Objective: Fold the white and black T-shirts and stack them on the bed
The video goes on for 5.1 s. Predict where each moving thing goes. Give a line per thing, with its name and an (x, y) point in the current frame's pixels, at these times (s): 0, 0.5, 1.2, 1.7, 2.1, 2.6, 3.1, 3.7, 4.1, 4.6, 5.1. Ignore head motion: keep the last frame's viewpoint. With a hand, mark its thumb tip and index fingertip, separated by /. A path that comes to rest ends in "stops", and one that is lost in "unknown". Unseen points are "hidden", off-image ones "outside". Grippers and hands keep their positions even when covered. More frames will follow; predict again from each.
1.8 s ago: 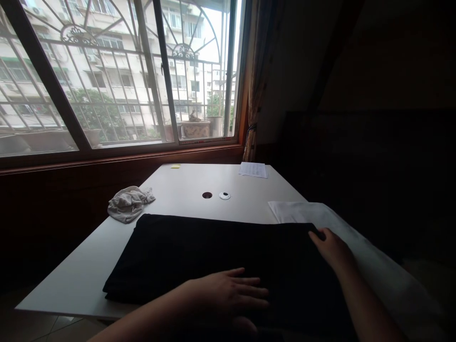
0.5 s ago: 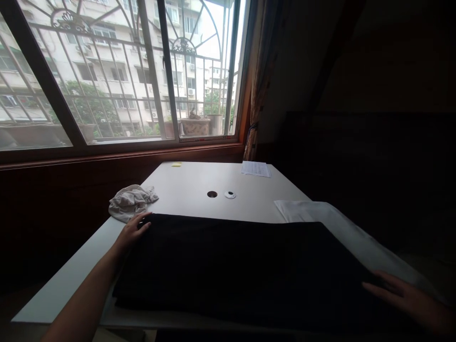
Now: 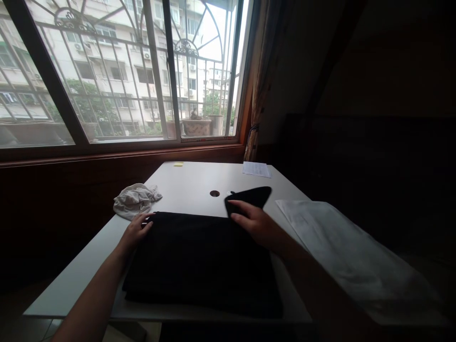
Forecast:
black T-shirt: (203, 260) (193, 263) (226, 250) (237, 244) (239, 244) (239, 241) (235, 241) (236, 235) (234, 238) (234, 242) (292, 227)
left hand: (154, 222)/(155, 215) (154, 222)/(155, 216) (155, 222)/(157, 217) (162, 223)/(166, 219) (197, 218)/(198, 214) (211, 218)/(206, 215) (212, 206)/(207, 193) (203, 200)/(199, 190) (197, 206)/(193, 197) (228, 179)/(224, 174) (310, 155)/(308, 149)
right hand: (233, 218)/(228, 204) (230, 241)/(229, 223) (271, 227)/(264, 213) (228, 300)/(218, 261) (231, 291)/(225, 281) (240, 267)/(235, 263) (239, 253)/(236, 249) (222, 260)/(217, 255) (207, 275)/(202, 268) (275, 227)/(273, 223) (411, 199)/(414, 197)

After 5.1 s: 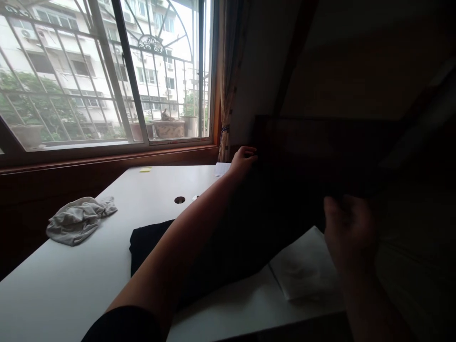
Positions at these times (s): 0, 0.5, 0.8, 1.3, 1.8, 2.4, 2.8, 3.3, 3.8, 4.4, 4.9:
black T-shirt: (239, 233) (243, 235) (194, 250) (178, 256) (170, 266) (175, 268) (176, 269) (177, 266) (183, 264) stops
left hand: (257, 158)/(255, 151) (253, 160)/(251, 154) (203, 163)/(204, 154) (137, 225)/(140, 215) (143, 227)/(152, 219) (177, 238)/(181, 222) (185, 246)/(189, 229) (167, 234)/(169, 220) (152, 232)/(153, 220) (132, 225)/(135, 219) (143, 232)/(139, 231)
right hand: (326, 199)/(332, 195) (307, 202)/(308, 200) (227, 224)/(229, 211) (127, 321)/(129, 318) (185, 279)/(179, 260) (214, 302)/(195, 288) (203, 297)/(188, 274) (197, 256)/(188, 243) (203, 226)/(203, 213) (222, 218)/(221, 210) (217, 220)/(218, 211)

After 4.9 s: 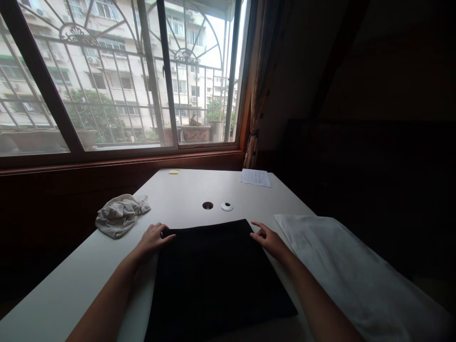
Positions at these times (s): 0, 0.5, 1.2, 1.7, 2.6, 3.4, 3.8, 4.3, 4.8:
black T-shirt: (215, 276) (211, 268) (208, 257) (208, 256) (200, 261) (205, 269) (203, 268) (202, 260) (207, 252)
left hand: (176, 235)/(170, 234) (172, 226)/(169, 224) (192, 246)/(197, 229) (191, 248)/(201, 241) (157, 215)/(156, 220) (168, 231)/(169, 220) (167, 227)/(168, 217) (166, 229)/(169, 219) (164, 236)/(164, 239)
right hand: (252, 234)/(251, 223) (251, 236)/(250, 219) (209, 311)/(191, 290) (214, 311)/(201, 300) (215, 308)/(200, 296) (237, 239)/(235, 227) (232, 249)/(226, 245) (211, 320)/(206, 299) (251, 247)/(242, 250)

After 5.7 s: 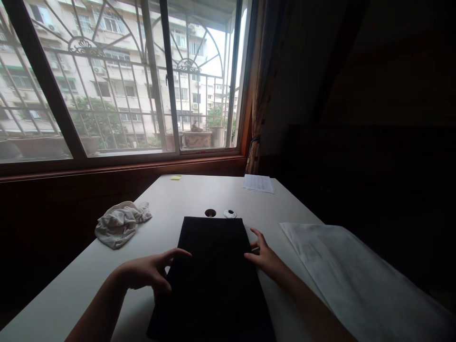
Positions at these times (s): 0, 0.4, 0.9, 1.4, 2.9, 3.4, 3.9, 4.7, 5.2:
black T-shirt: (213, 276) (214, 277) (220, 280) (223, 278) (410, 292) (411, 296) (382, 302) (383, 286) (378, 285)
left hand: (170, 287)/(187, 252) (181, 242)/(176, 227) (186, 256)/(177, 228) (195, 246)/(184, 226) (326, 242)/(314, 215) (335, 272)/(311, 232) (295, 239)/(275, 228) (299, 220)/(284, 212) (306, 231)/(290, 224)
right hand: (245, 251)/(252, 228) (243, 262)/(247, 233) (255, 274)/(249, 239) (267, 314)/(259, 264) outside outside outside/(447, 289) (366, 232)/(363, 233) (397, 254)/(385, 245)

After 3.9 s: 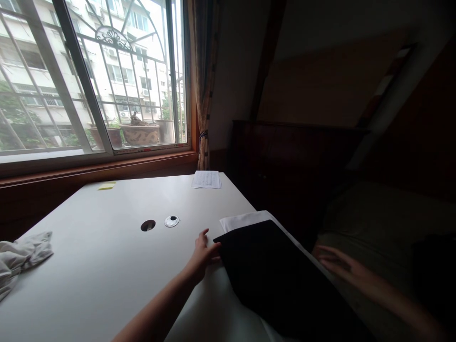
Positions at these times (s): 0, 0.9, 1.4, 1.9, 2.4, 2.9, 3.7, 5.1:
black T-shirt: (279, 278) (283, 260) (280, 260) (288, 263) (286, 265) (285, 271) (271, 266) (271, 266)
left hand: (223, 240)/(210, 230) (230, 217)/(221, 211) (233, 228)/(225, 221) (274, 294)/(258, 241) (285, 290)/(258, 242) (274, 325)/(276, 310) outside/(308, 315) (230, 232)/(224, 219)
right hand: (321, 260)/(315, 250) (276, 217)/(276, 216) (292, 230)/(288, 223) (326, 265)/(317, 245) (322, 260)/(314, 249) (329, 268)/(325, 257) (281, 250)/(273, 235) (259, 226)/(259, 217)

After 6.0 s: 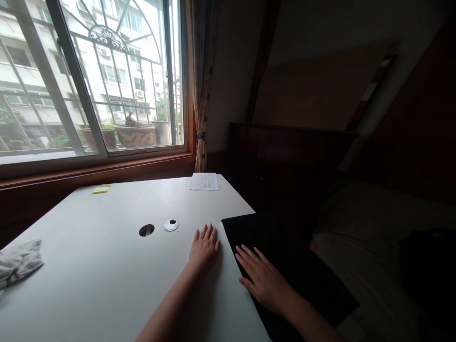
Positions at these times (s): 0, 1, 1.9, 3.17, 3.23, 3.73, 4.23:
crumpled off-white T-shirt: (19, 263) outside outside outside outside outside (90, 330)
left hand: (219, 241)/(216, 229) outside (89, 323)/(103, 322) (109, 326)/(104, 328) (107, 326)/(102, 326) (47, 298)/(49, 297) (16, 294)/(1, 303)
right hand: (241, 279)/(232, 256) outside/(174, 309) (176, 320)/(168, 290) (183, 307)/(177, 308) (183, 306)/(177, 308) (197, 278)/(197, 276) (214, 261)/(216, 254)

